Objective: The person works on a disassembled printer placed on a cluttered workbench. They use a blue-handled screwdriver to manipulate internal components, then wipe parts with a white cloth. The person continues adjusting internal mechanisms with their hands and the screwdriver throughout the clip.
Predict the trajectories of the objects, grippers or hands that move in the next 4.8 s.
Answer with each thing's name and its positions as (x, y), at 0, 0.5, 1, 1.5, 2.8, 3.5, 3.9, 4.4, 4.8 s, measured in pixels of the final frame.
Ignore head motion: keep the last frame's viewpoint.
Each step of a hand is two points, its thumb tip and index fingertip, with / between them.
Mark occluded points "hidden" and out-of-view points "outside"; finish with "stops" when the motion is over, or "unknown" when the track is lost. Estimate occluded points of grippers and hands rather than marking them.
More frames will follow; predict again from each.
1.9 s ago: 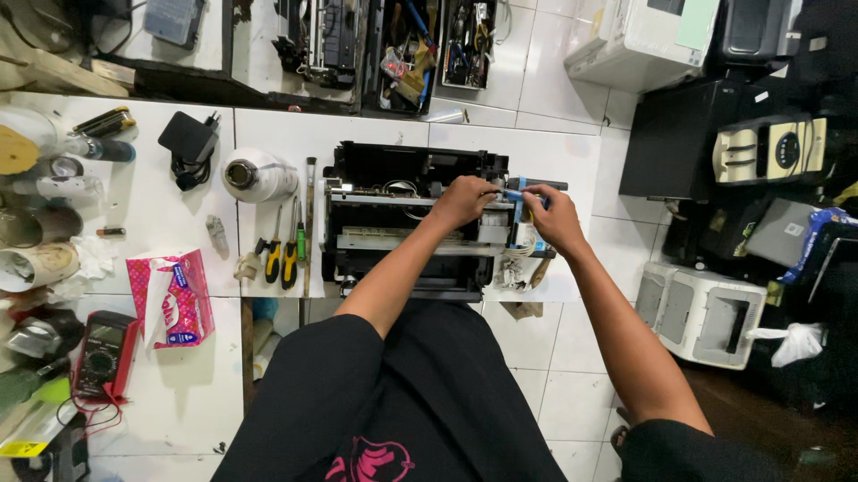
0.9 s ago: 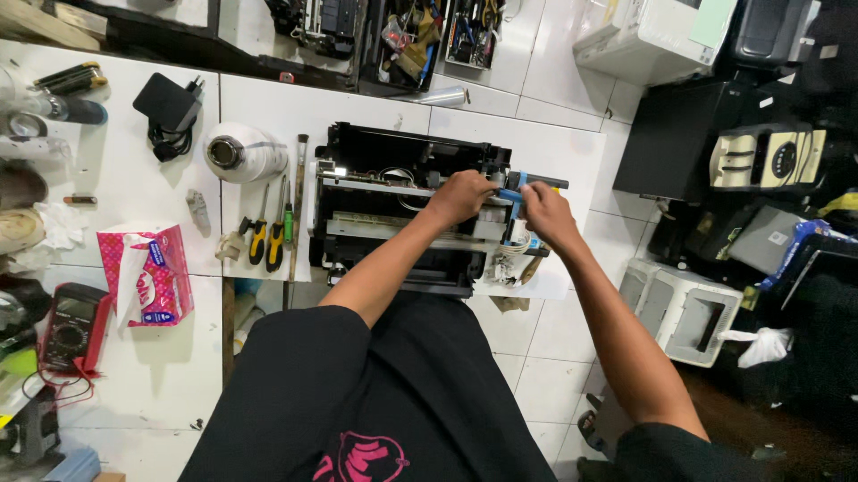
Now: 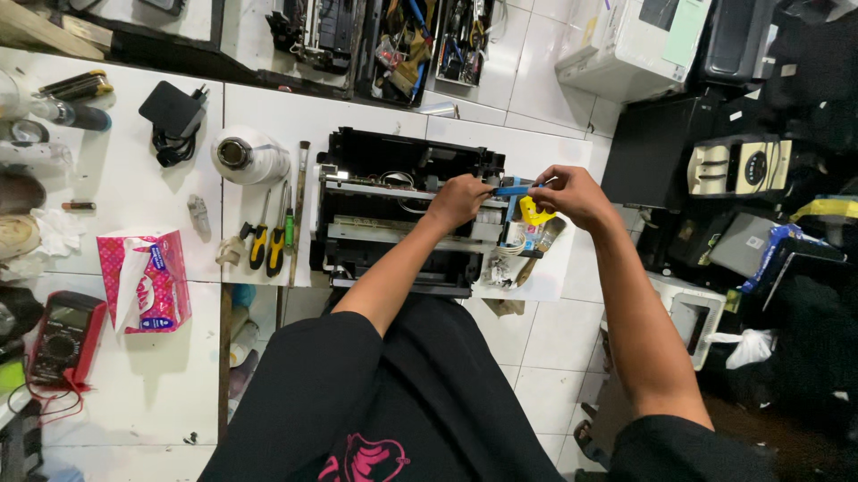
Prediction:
blue syringe: (515, 190) (514, 189) (517, 186) (517, 185) (519, 186) (519, 183) (518, 181) (518, 178) (521, 168)
right hand: (529, 194)/(535, 186) (527, 190)/(538, 185) (526, 185)/(544, 180) (524, 185)/(548, 179) (525, 183)/(549, 179) (527, 181)/(549, 174) (525, 179)/(549, 173) (524, 156)/(539, 164) (475, 237)/(502, 224)

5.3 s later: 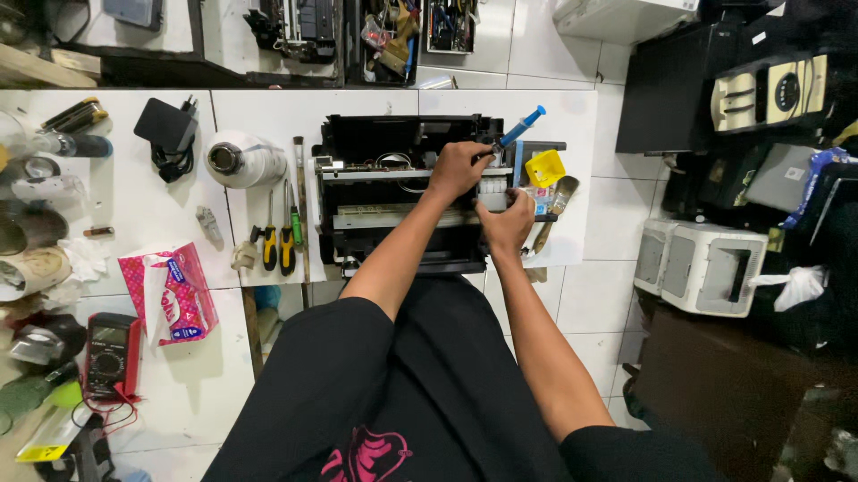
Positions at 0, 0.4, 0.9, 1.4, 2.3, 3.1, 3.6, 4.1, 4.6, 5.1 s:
blue syringe: (519, 129) (517, 129) (517, 133) (519, 133) (523, 138) (523, 142) (525, 150) stops
print head carriage with white dampers: (492, 194) (473, 199) (493, 195) stops
right hand: (477, 202)/(510, 191) (456, 203)/(491, 190) (473, 204)/(513, 192) (540, 158)/(568, 152) (535, 135)/(538, 130) (541, 137)/(543, 137) (538, 149)/(540, 146) (530, 147)/(532, 147) (537, 146)/(559, 139) (535, 145)/(557, 138)

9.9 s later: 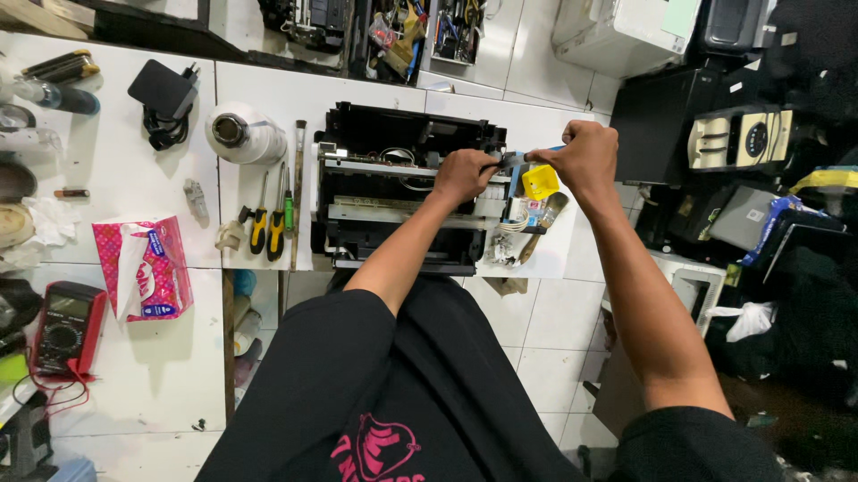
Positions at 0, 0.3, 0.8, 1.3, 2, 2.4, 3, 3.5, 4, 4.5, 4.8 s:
blue syringe: (535, 155) (534, 156) (535, 154) (535, 155) (535, 155) (535, 155) (536, 155) (536, 154) (536, 155) (539, 155) (549, 145)
right hand: (533, 151)/(567, 152) (534, 148)/(566, 152) (533, 151)/(571, 152) (534, 148)/(567, 151) (535, 150)/(568, 152) (538, 154)/(569, 154) (538, 154)/(572, 153) (537, 151)/(572, 151) (538, 151)/(569, 150) (537, 151)/(564, 148) (532, 150)/(554, 136)

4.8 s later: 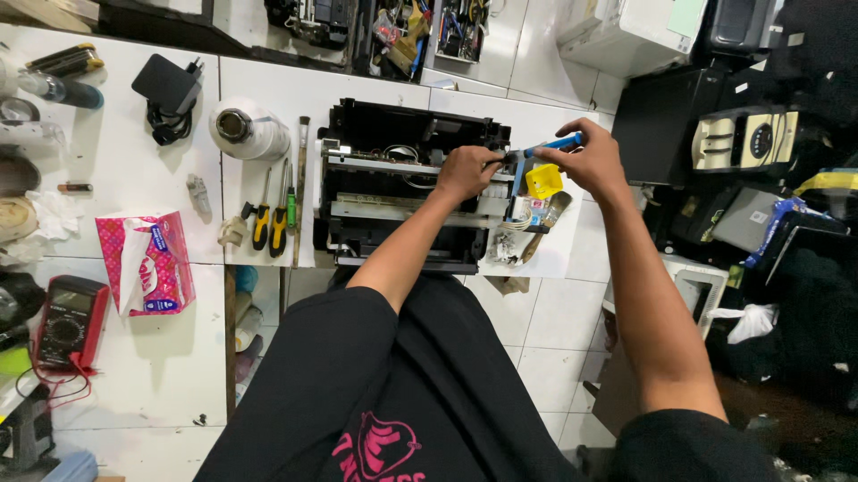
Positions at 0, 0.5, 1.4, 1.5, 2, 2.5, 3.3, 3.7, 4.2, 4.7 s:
blue syringe: (554, 145) (553, 142) (554, 162) (567, 164) (587, 194) (565, 215) (396, 200) (257, 133) (221, 129) (233, 127)
white plastic bottle: (251, 131) (251, 131) (251, 131) (251, 131) (251, 131) (251, 131) (251, 131) (228, 140) (241, 124) (243, 129)
left hand: (500, 162)/(504, 157) (499, 162)/(504, 157) (496, 164)/(499, 157) (495, 166)/(497, 157) (496, 166)/(502, 130) (496, 185)/(489, 137) (364, 185)/(332, 136) (241, 154)/(192, 138) (255, 134)/(197, 104) (255, 140)/(187, 105)
right hand: (537, 149)/(559, 135) (548, 136)/(554, 134) (550, 152)/(548, 158) (563, 154)/(564, 160) (575, 188)/(584, 185) (549, 209)/(562, 203) (446, 215)/(397, 178) (299, 132)/(263, 110) (213, 117)/(209, 111) (214, 116)/(225, 103)

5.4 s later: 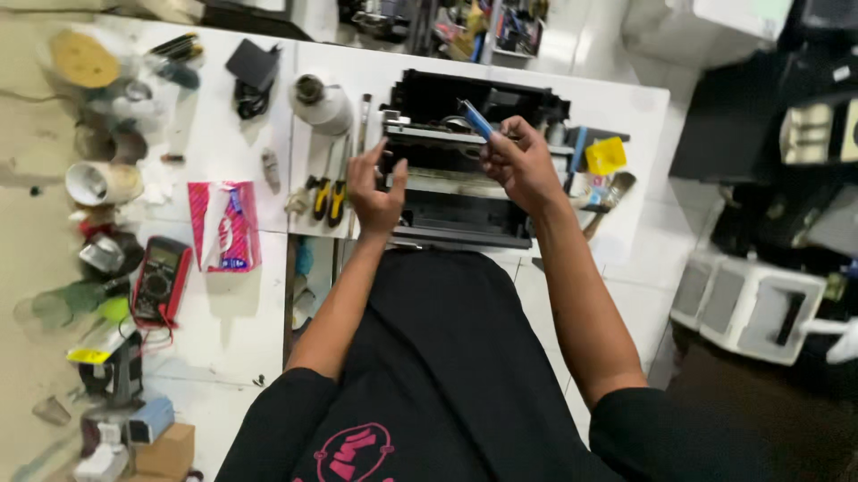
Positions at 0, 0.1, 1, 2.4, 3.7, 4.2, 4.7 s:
blue syringe: (480, 125) (519, 150) (589, 247) (538, 164) (543, 179) (534, 179) (536, 180)
crumpled stained white tissue: hidden hidden (577, 220) (508, 136) (513, 167) (500, 171) (509, 159)
left hand: (404, 161)/(385, 140) (477, 175)/(471, 153) (566, 208)/(574, 192) (504, 132)/(505, 129) (517, 175)/(517, 150) (510, 162)/(502, 167) (510, 159)/(506, 149)
right hand: (491, 134)/(498, 132) (528, 165)/(535, 162) (573, 233)/(578, 233) (525, 153)/(521, 148) (530, 180)/(541, 164) (530, 181)/(540, 164) (521, 179)/(532, 164)

